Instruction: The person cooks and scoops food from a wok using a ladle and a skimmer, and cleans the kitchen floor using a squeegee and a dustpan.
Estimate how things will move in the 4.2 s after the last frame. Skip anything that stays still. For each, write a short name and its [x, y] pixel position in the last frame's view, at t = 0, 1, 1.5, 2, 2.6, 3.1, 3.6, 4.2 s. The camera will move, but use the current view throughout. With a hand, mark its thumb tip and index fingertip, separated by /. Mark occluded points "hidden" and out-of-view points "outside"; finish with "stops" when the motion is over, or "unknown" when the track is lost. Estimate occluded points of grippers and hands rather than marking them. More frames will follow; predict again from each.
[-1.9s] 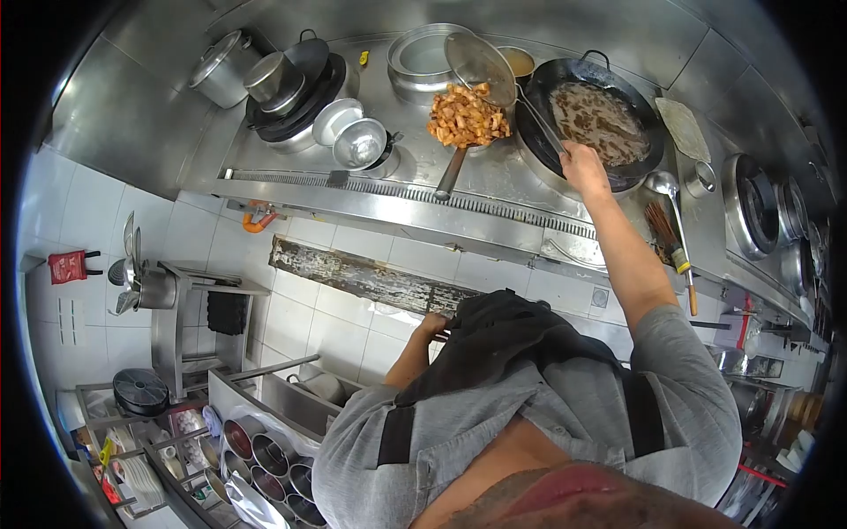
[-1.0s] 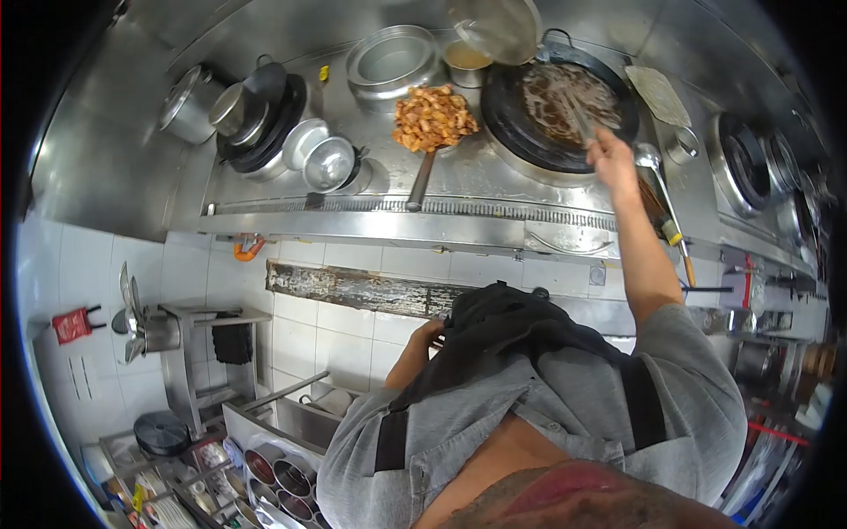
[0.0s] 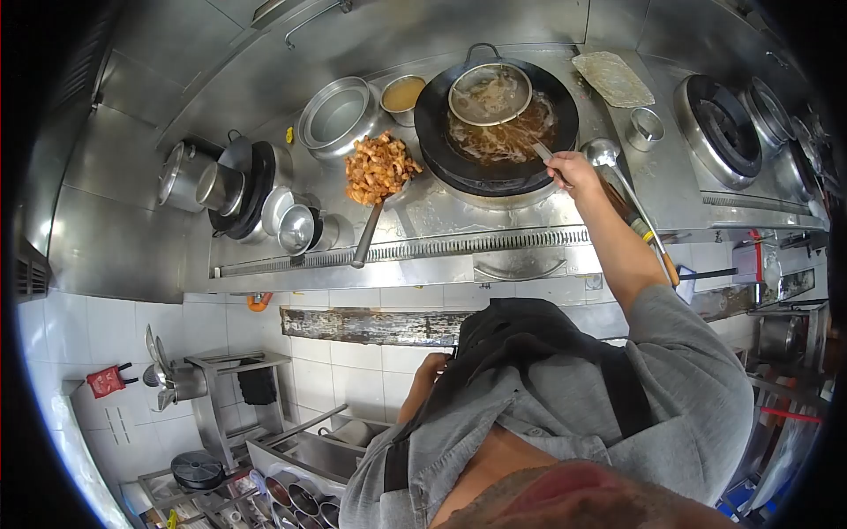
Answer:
round mesh skimmer with long metal handle: [491, 97] [608, 46] [622, 94] stops
left hand: [452, 359]/[452, 360] [463, 363]/[465, 360] [453, 362]/[454, 360] [464, 353]/[465, 353] [456, 320]/[456, 321] [531, 324]/[526, 323] [480, 342]/[473, 343] [587, 288]/[585, 279]
right hand: [548, 160]/[550, 164] [662, 140]/[663, 126] [665, 187]/[669, 167] [656, 274]/[663, 263] [572, 413]/[578, 407] [555, 462]/[559, 462] [611, 437]/[616, 432] [536, 465]/[541, 460]

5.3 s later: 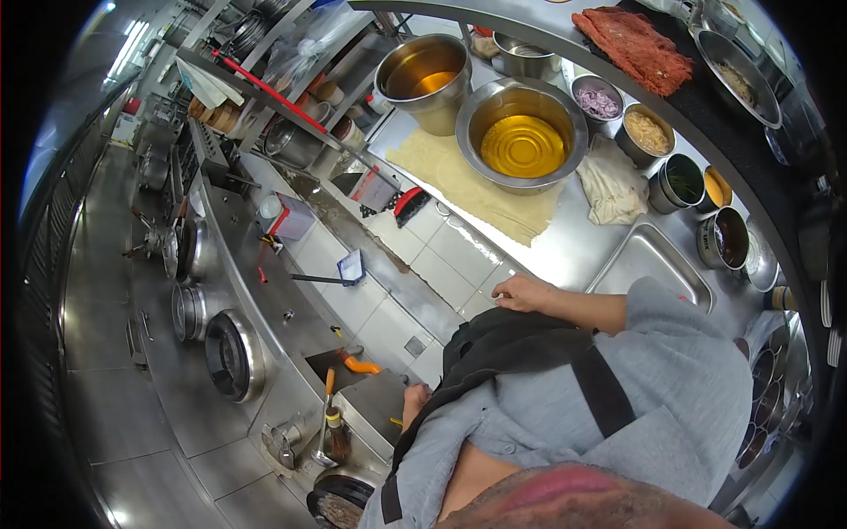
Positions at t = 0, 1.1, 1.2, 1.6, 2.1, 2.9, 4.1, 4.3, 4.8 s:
left hand: [428, 390]/[427, 385] [426, 240]/[423, 242] [423, 232]/[420, 233] [396, 228]/[395, 230] [406, 228]/[403, 231] [394, 228]/[396, 230] [395, 234]/[405, 234] [398, 225]/[398, 225] [398, 232]/[404, 230]
right hand: [502, 304]/[497, 298] [337, 188]/[330, 160] [258, 247]/[175, 264] [201, 243]/[181, 224] [193, 264]/[211, 265] outside [652, 271]/[647, 260] unknown

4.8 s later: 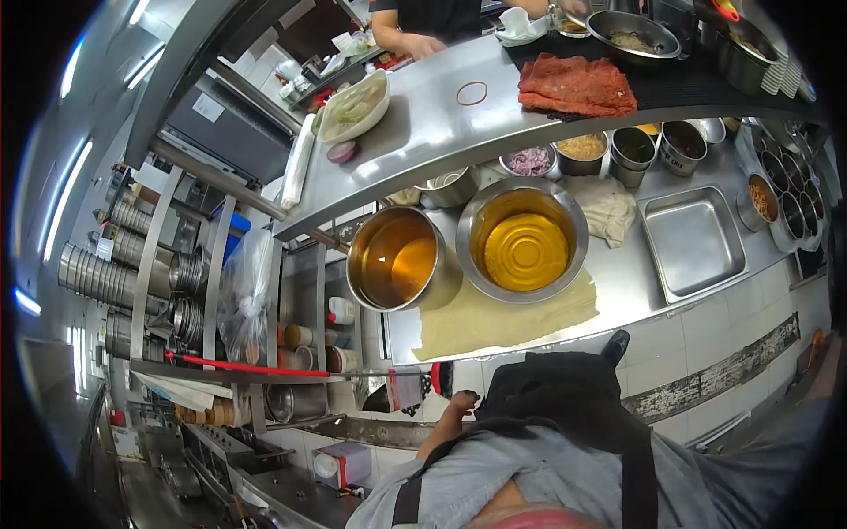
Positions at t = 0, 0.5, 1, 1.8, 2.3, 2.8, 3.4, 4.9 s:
left hand: [475, 405]/[476, 400] [476, 403]/[475, 400] [471, 408]/[473, 398] [480, 398]/[480, 396] [475, 407]/[476, 404] [483, 408]/[484, 410] [487, 400]/[487, 399] [555, 463]/[556, 465]
right hand: [715, 74]/[691, 58] [656, 142]/[638, 125] [679, 136]/[657, 112] [740, 130]/[733, 110] [632, 276]/[638, 281] [610, 199]/[623, 199] [622, 123]/[611, 91] [639, 128]/[642, 110]

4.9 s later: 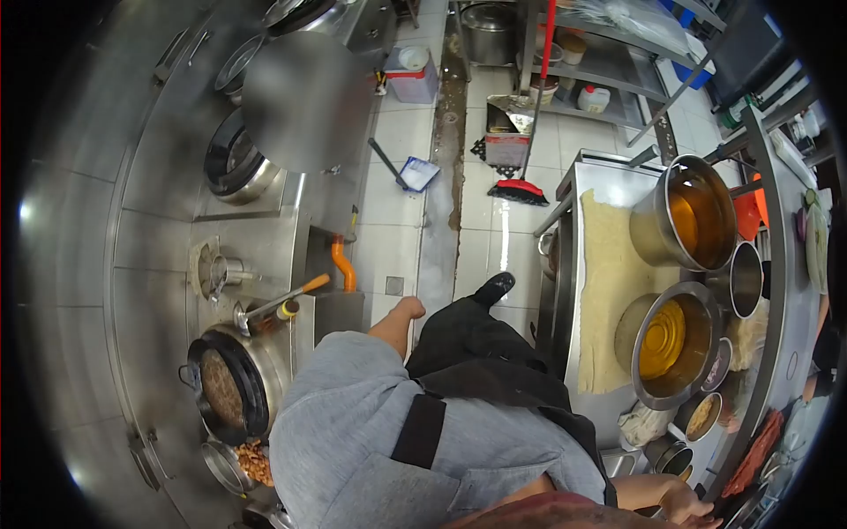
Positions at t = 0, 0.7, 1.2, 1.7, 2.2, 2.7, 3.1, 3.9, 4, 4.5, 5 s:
red long-handled floor squeegee: [545, 69] [545, 69] [545, 69] [545, 69] [530, 59] [453, 10] [465, 13] [472, 13] stops
blue dustpan with long black handle: [417, 176] [417, 176] [417, 176] [415, 172] [417, 179] [417, 179] [417, 182] [421, 146] [423, 133] [483, 96] [588, 133]
left hand: [420, 312]/[416, 311] [440, 298]/[438, 300] [412, 218]/[408, 221] [362, 130]/[354, 141] [376, 142]/[375, 149] [375, 144]/[377, 147] [377, 149]/[378, 153] [382, 131]/[381, 132] [381, 115]/[380, 117] [411, 40]/[409, 42] [546, 43]/[544, 48]
right hand: [720, 503]/[724, 507] [582, 243]/[579, 241] [541, 101]/[540, 105] [533, 13]/[542, 14] [524, 14]/[524, 20] outside outside [509, 102]/[514, 104] [513, 97]/[518, 100] [524, 96]/[528, 100] [610, 90]/[612, 95]

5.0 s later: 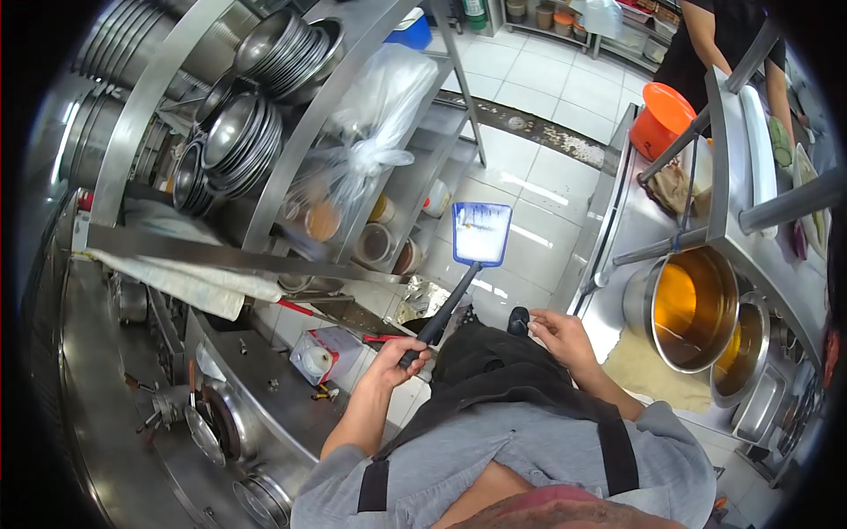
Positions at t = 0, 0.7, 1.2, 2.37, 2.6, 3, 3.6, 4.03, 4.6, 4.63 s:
blue dustpan with long black handle: [480, 237] [470, 46] [531, 22] outside outside outside outside outside [514, 3] [518, 10]
left hand: [422, 344]/[426, 346] [486, 184]/[484, 186] [521, 112]/[519, 115] [458, 15]/[457, 17] [430, 8]/[429, 11] [419, 42]/[405, 47] [428, 45]/[409, 47] [453, 29]/[452, 30] [538, 54]/[543, 62] [538, 59]/[543, 69]
right hand: [535, 326]/[535, 315] [578, 206]/[584, 202] [581, 185]/[585, 187] [568, 37]/[572, 40] [562, 38]/[565, 41] [568, 45]/[571, 49] [570, 46]/[572, 50] [558, 36]/[561, 40] [546, 62]/[542, 58] [548, 64]/[545, 60]

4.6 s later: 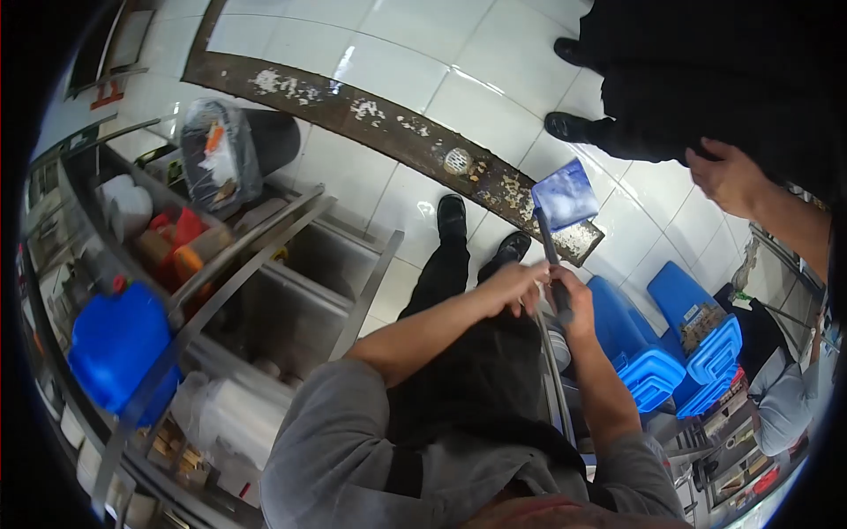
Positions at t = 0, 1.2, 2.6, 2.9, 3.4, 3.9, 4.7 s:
blue dustpan with long black handle: [564, 198] [550, 193] [446, 410] [511, 461] [446, 466] [383, 422] [387, 470]
left hand: [540, 259]/[541, 279] [478, 166]/[477, 165] [492, 347]/[487, 337] [539, 355]/[532, 346] [487, 419]/[488, 412] [484, 435]/[483, 427] [409, 513]/[408, 509]
right hand: [556, 287]/[556, 274] [563, 279]/[567, 272] [542, 411]/[529, 403] [568, 415]/[546, 413] [433, 449]/[426, 447] [386, 404]/[378, 403] [387, 477]/[383, 474]

